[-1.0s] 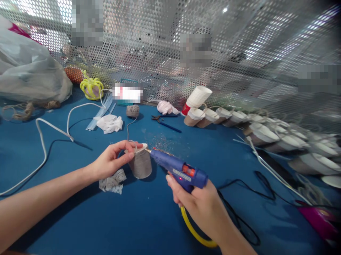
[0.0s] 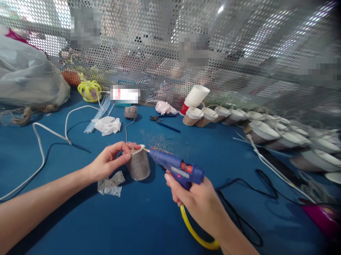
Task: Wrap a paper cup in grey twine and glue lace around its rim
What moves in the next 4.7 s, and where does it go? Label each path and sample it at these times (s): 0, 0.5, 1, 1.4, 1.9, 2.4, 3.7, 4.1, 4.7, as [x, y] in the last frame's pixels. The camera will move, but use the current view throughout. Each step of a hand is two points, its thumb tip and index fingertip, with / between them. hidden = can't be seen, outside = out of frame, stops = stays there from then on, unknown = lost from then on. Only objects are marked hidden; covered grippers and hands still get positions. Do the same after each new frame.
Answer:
twine-wrapped paper cup: [139, 164] [138, 164] [138, 164] [138, 165] [137, 165] [136, 165] [137, 166] [138, 168] [135, 171]
blue hot glue gun: [177, 167] [173, 174] [178, 168] [177, 163] [178, 170] [172, 174] [180, 139] hidden hidden
left hand: [131, 154]/[128, 159] [132, 155]/[129, 159] [131, 155]/[127, 159] [131, 155]/[128, 160] [131, 155]/[128, 159] [131, 154]/[128, 159] [131, 160]/[128, 165] [133, 165]/[130, 171] [131, 160]/[129, 165]
right hand: [166, 174]/[168, 186] [161, 181]/[167, 193] [167, 174]/[170, 187] [167, 171]/[169, 183] [166, 177]/[175, 196] [160, 182]/[169, 201] [179, 143]/[181, 153] [157, 143]/[147, 143] [144, 150]/[144, 157]

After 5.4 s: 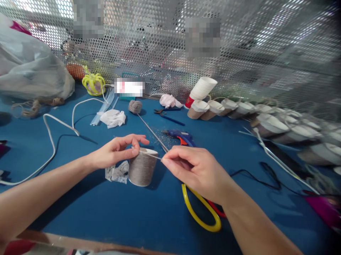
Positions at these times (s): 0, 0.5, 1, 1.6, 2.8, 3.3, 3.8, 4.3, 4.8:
twine-wrapped paper cup: [142, 168] [142, 170] [142, 171] [144, 163] [141, 162] [141, 161] [142, 152] stops
blue hot glue gun: [181, 137] [181, 137] [181, 137] [181, 137] [181, 137] [181, 137] [181, 137] [183, 137] [192, 129]
left hand: [140, 150]/[135, 156] [138, 152]/[137, 157] [137, 152]/[135, 156] [138, 152]/[142, 147] [147, 157]/[145, 156] [143, 151]/[139, 152] [140, 144]/[135, 146] [140, 150]/[137, 152] [140, 146]/[136, 148]
right hand: [164, 159]/[166, 168] [162, 158]/[166, 167] [159, 157]/[152, 157] [158, 155]/[155, 158] [151, 156]/[150, 160] [153, 155]/[151, 150] [162, 146]/[158, 147] [187, 144]/[188, 147] [185, 142]/[187, 141]

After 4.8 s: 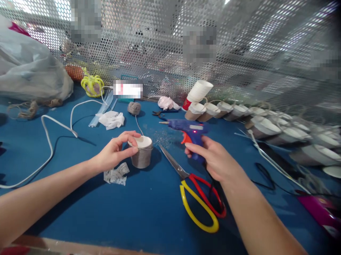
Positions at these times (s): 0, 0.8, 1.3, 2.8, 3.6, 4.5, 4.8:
blue hot glue gun: [189, 130] [183, 166] [182, 164] [184, 162] [179, 165] [186, 160] [185, 158]
right hand: [183, 143]/[185, 142] [172, 170]/[170, 173] [171, 170]/[171, 173] [175, 165]/[170, 170] [169, 168]/[164, 174] [174, 168]/[176, 180] [174, 166]/[174, 177]

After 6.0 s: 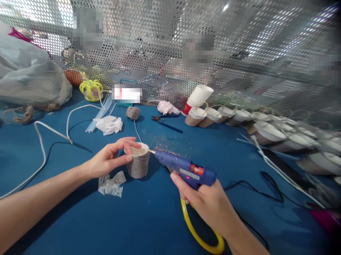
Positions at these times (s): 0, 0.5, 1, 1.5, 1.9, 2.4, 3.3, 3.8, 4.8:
twine-wrapped paper cup: [138, 161] [137, 161] [136, 164] [136, 170] [136, 172] [136, 175] [135, 173] [135, 176] [133, 168]
blue hot glue gun: [186, 171] [188, 142] [186, 146] stops
left hand: [132, 157]/[129, 159] [132, 156]/[129, 157] [133, 156]/[129, 158] [133, 160]/[131, 161] [132, 162]/[130, 163] [130, 165]/[128, 165] [131, 164]/[128, 166] [130, 166]/[127, 167] [138, 172]/[136, 161]
right hand: [173, 176]/[183, 196] [186, 145]/[188, 153] [156, 158]/[157, 157] [157, 164]/[159, 171] [156, 161]/[156, 166] [153, 163]/[152, 164] [154, 165]/[154, 171] [153, 167]/[147, 163] [144, 162]/[143, 168]

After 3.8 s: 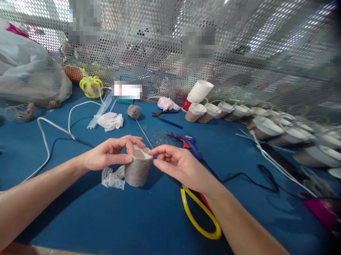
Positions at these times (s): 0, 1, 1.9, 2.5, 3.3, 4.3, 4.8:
twine-wrapped paper cup: [138, 168] [135, 162] [134, 162] [135, 164] [138, 156] [138, 159] [139, 162]
left hand: [133, 159]/[130, 160] [140, 165]/[138, 155] [139, 162]/[134, 161] [136, 155]/[134, 157] [134, 153]/[132, 156] [130, 147]/[126, 149] [135, 154]/[132, 155]
right hand: [155, 160]/[148, 157] [145, 155]/[145, 161] [144, 156]/[142, 162] [149, 155]/[144, 152] [155, 155]/[153, 158] [151, 160]/[146, 159] [153, 154]/[152, 151]

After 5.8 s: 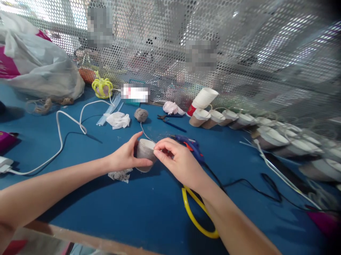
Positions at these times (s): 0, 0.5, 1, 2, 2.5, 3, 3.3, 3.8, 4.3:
twine-wrapped paper cup: [144, 155] [143, 151] [142, 150] [144, 143] [140, 144] [140, 144] [139, 144] [136, 142] [132, 133]
scissors with red and yellow handles: [185, 191] [185, 191] [185, 191] [185, 191] [185, 191] [185, 191] [191, 182] [194, 173] [184, 165]
left hand: [151, 163]/[142, 132] [150, 160]/[139, 129] [149, 158]/[138, 129] [147, 157]/[138, 124] [139, 138]/[132, 115] [124, 127]/[123, 135] [139, 158]/[135, 130] [137, 133]/[144, 142] [129, 122]/[141, 139]
right hand: [157, 150]/[155, 154] [155, 153]/[148, 147] [156, 151]/[148, 147] [164, 143]/[167, 155] [160, 153]/[168, 161] [187, 172]/[186, 172] [199, 194]/[191, 177] [198, 184]/[192, 167] [174, 188]/[175, 158]

